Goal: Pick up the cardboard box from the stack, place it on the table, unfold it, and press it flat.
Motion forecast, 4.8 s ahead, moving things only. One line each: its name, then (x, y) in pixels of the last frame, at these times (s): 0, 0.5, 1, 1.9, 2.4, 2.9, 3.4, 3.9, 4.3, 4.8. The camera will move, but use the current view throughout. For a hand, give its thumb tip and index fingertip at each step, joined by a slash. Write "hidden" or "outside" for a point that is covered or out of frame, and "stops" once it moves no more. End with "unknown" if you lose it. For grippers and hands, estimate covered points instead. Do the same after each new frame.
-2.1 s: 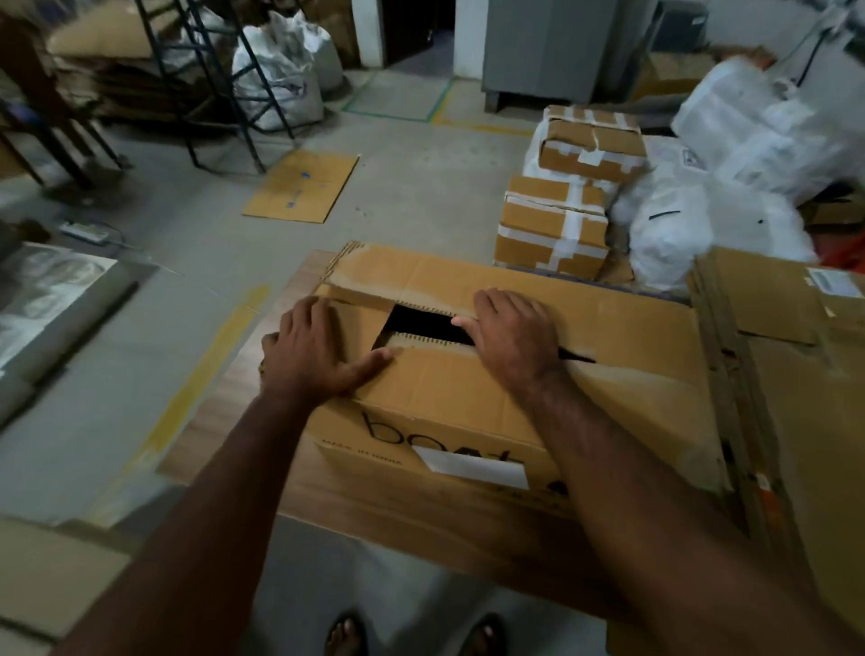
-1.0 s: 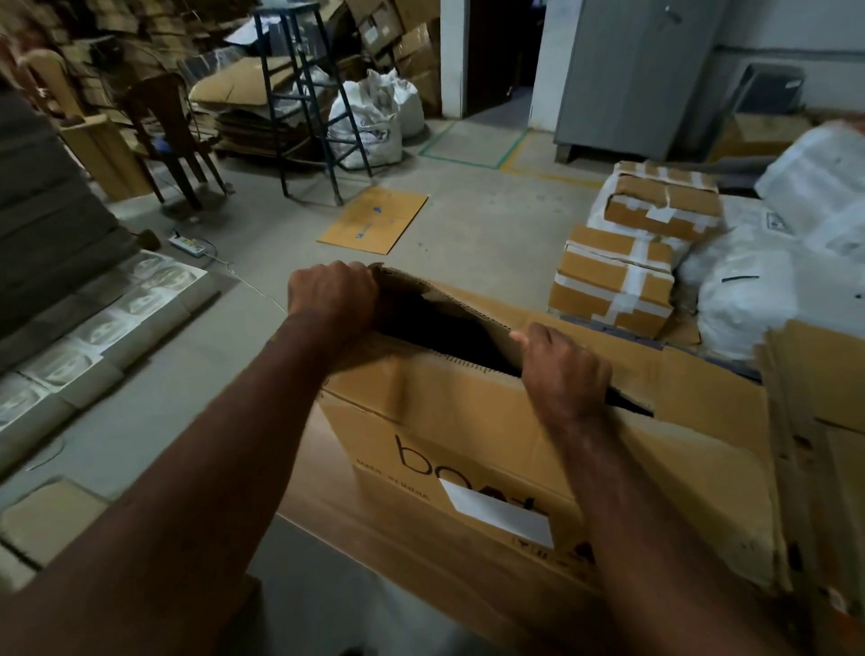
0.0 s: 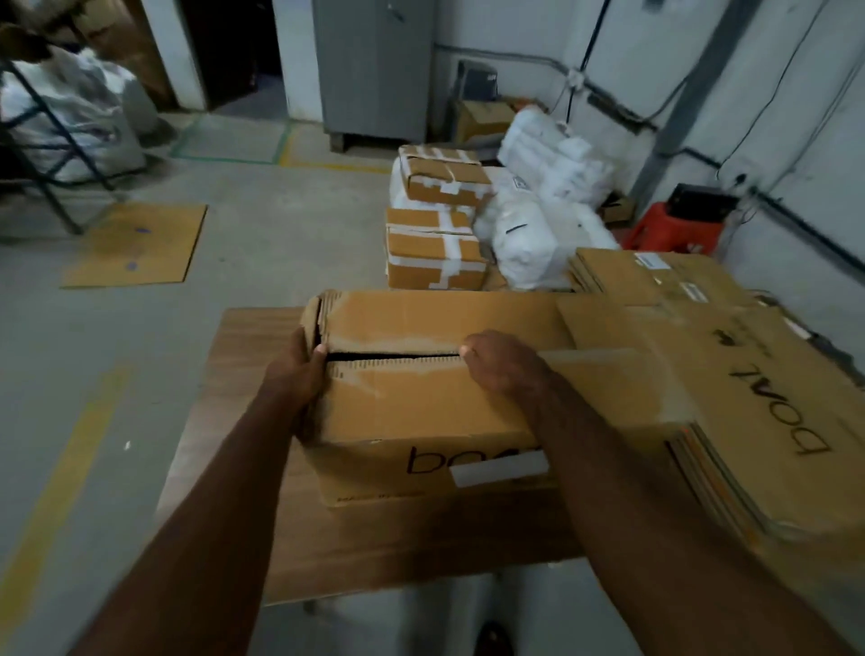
brown boAt cardboard box with white label: (487, 392) (484, 418) (476, 393) (488, 373) (483, 378) (488, 370) (481, 373) (483, 347) (499, 371) (489, 384)
left hand: (326, 346)/(312, 337) (341, 338)/(331, 338) (350, 414)/(321, 395) (486, 365)/(459, 321) (494, 365)/(459, 319) (482, 370)/(450, 321) (480, 366)/(445, 322) (481, 363)/(445, 326) (505, 449)/(462, 391) (427, 506)/(413, 446)
right hand: (468, 352)/(468, 351) (493, 414)/(497, 408) (461, 451)/(472, 415) (593, 341)/(637, 297) (581, 357)/(614, 308) (484, 356)/(491, 294) (491, 296)/(478, 273) (495, 320)/(498, 287) (504, 452)/(515, 390) (553, 498)/(569, 427)

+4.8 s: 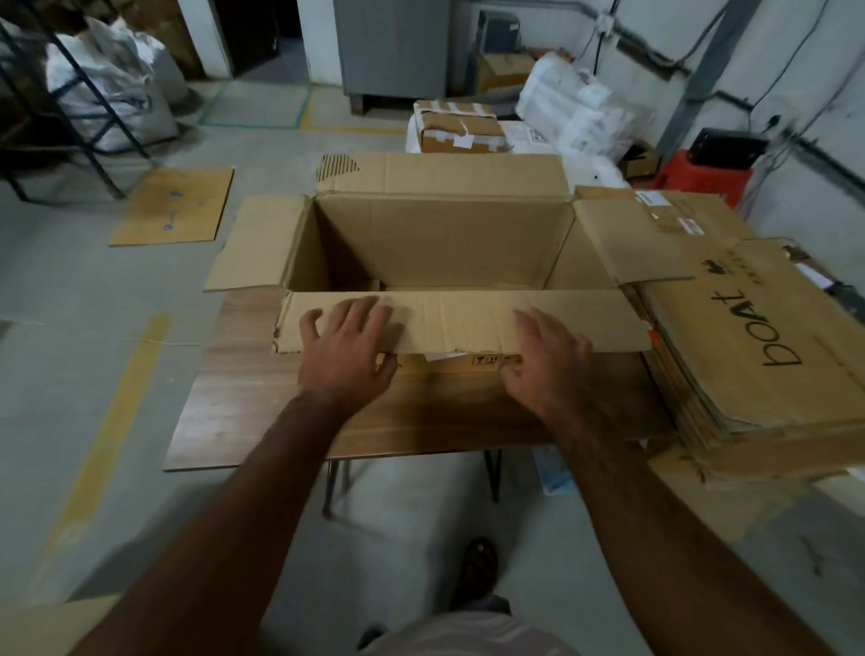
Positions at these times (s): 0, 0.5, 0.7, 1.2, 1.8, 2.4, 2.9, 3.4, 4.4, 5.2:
brown boAt cardboard box with white label: (446, 264) (448, 268) (451, 260) (459, 252) (454, 256) (450, 287) (447, 291) (450, 292) (454, 292) (457, 291)
left hand: (393, 360)/(382, 312) (326, 271)/(254, 261) (349, 282)/(290, 252) (340, 258)/(309, 232) (374, 232)/(347, 218) (356, 270)/(321, 251) (424, 366)/(441, 293) (426, 308)/(403, 293) (460, 296)/(456, 244) (461, 294)/(460, 250)
right hand: (502, 363)/(519, 305) (565, 262)/(654, 253) (545, 295)/(609, 259) (559, 267)/(606, 231) (538, 235)/(557, 220) (541, 271)/(559, 251) (472, 383)/(470, 299) (486, 308)/(492, 285) (541, 318)/(562, 262) (524, 285)/(539, 247)

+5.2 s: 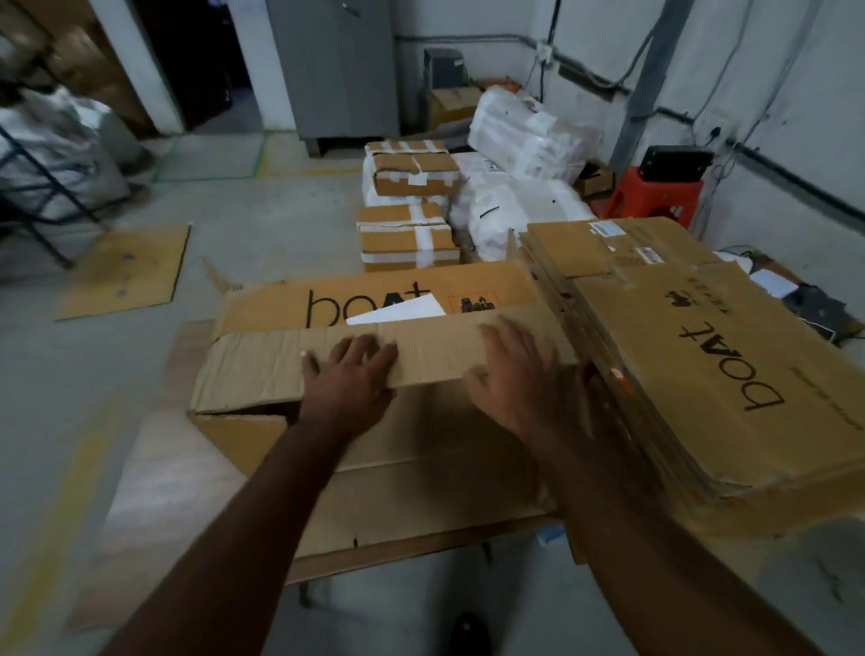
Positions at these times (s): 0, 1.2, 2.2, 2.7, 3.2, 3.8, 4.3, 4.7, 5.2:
brown boAt cardboard box with white label: (392, 385) (331, 385) (249, 423) (307, 409) (365, 394) (394, 399) (388, 413) (379, 446) (361, 492)
left hand: (398, 389)/(392, 336) (171, 423)/(177, 427) (213, 552)/(235, 562) unknown
right hand: (467, 372)/(480, 324) (335, 356)/(349, 321) (257, 455)/(275, 420) unknown

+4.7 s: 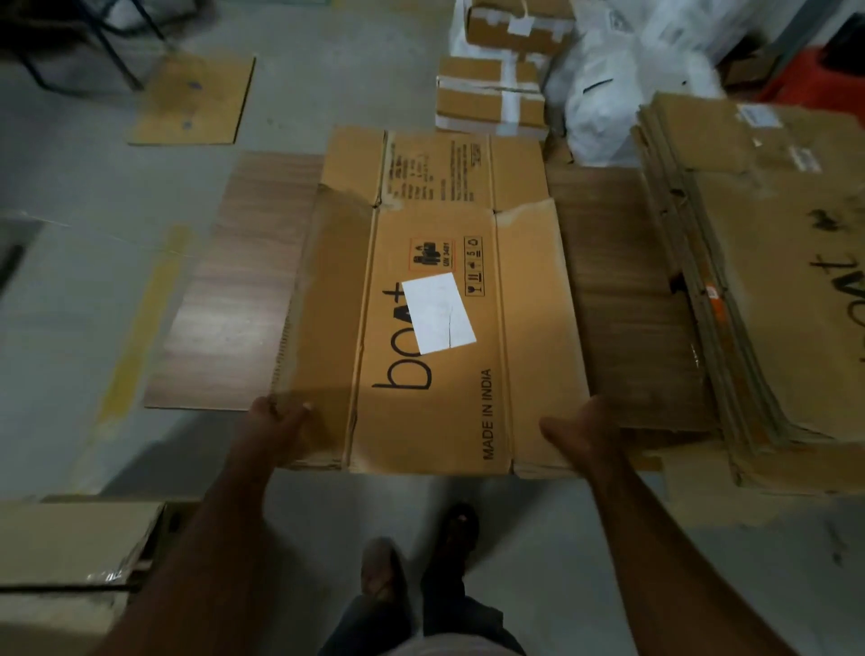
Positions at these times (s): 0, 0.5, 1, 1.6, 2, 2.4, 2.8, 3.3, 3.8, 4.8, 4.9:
brown boAt cardboard box with white label: (435, 304) (443, 299) (556, 199) (792, 161) outside (830, 301) (796, 289) (797, 290) (812, 280) stops
left hand: (311, 404)/(295, 413) (289, 378)/(272, 396) (409, 325)/(367, 320) (809, 302)/(788, 306) outside outside/(814, 390) (798, 382)/(758, 388) (789, 386)/(762, 391) (852, 380)/(801, 368) outside outside
right hand: (540, 428)/(579, 410) (551, 416)/(588, 399) (733, 380)/(814, 351) outside outside outside outside outside outside outside outside

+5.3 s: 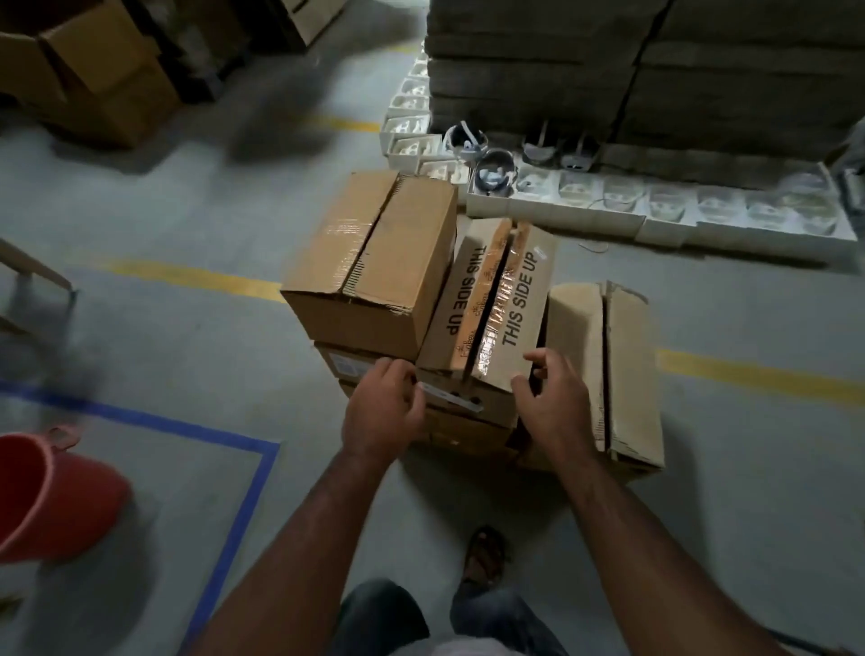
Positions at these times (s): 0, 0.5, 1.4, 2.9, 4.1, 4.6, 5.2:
Baker's Dozen cardboard box with orange tape: (487, 314) (489, 304) (609, 261) hidden hidden hidden hidden
left hand: (421, 384)/(416, 370) (444, 359)/(417, 367) (503, 314)/(480, 289) unknown
right hand: (514, 375)/(527, 352) (504, 372)/(535, 386) (573, 373)/(624, 398) unknown

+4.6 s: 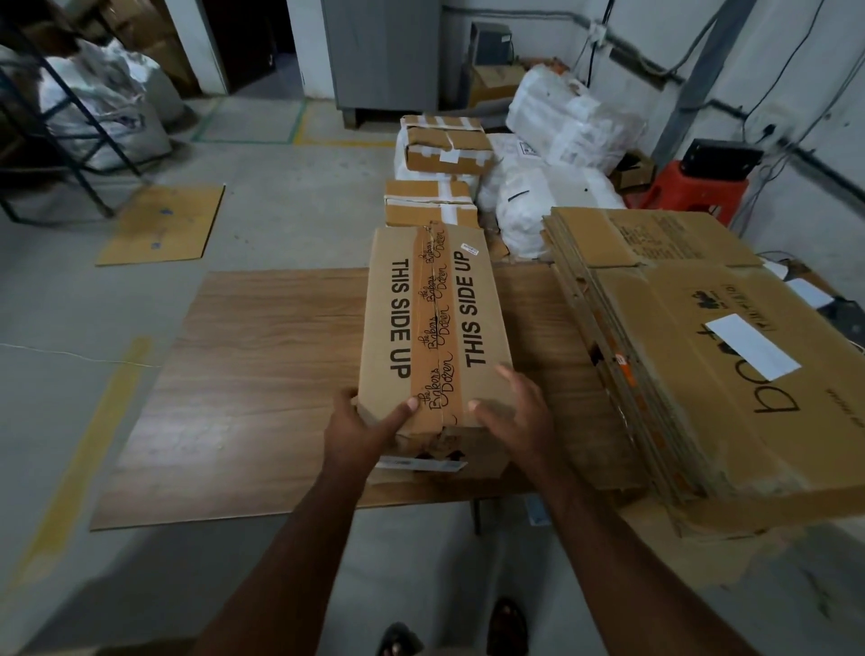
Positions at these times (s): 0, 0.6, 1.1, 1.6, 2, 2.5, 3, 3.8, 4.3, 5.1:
Baker's Dozen cardboard box with orange tape: (434, 341) (463, 318) (435, 327) (450, 333) (425, 338) (426, 337) (429, 336) (418, 329) (414, 344) (441, 346)
left hand: (416, 405)/(364, 388) (394, 439)/(413, 437) (410, 431)/(393, 425) (419, 448)/(397, 399) (446, 466)/(436, 453) (402, 462)/(401, 462) (392, 294)/(374, 303) (433, 294)/(416, 267) (365, 342)/(341, 315) (378, 340)/(318, 313)
right hand: (469, 403)/(499, 363) (387, 391)/(419, 327) (370, 416)/(393, 353) (480, 442)/(505, 412) (405, 416)/(412, 358) (408, 443)/(414, 383) (472, 313)/(490, 310) (415, 368)/(424, 381) (391, 359)/(428, 323) (396, 336)/(409, 305)

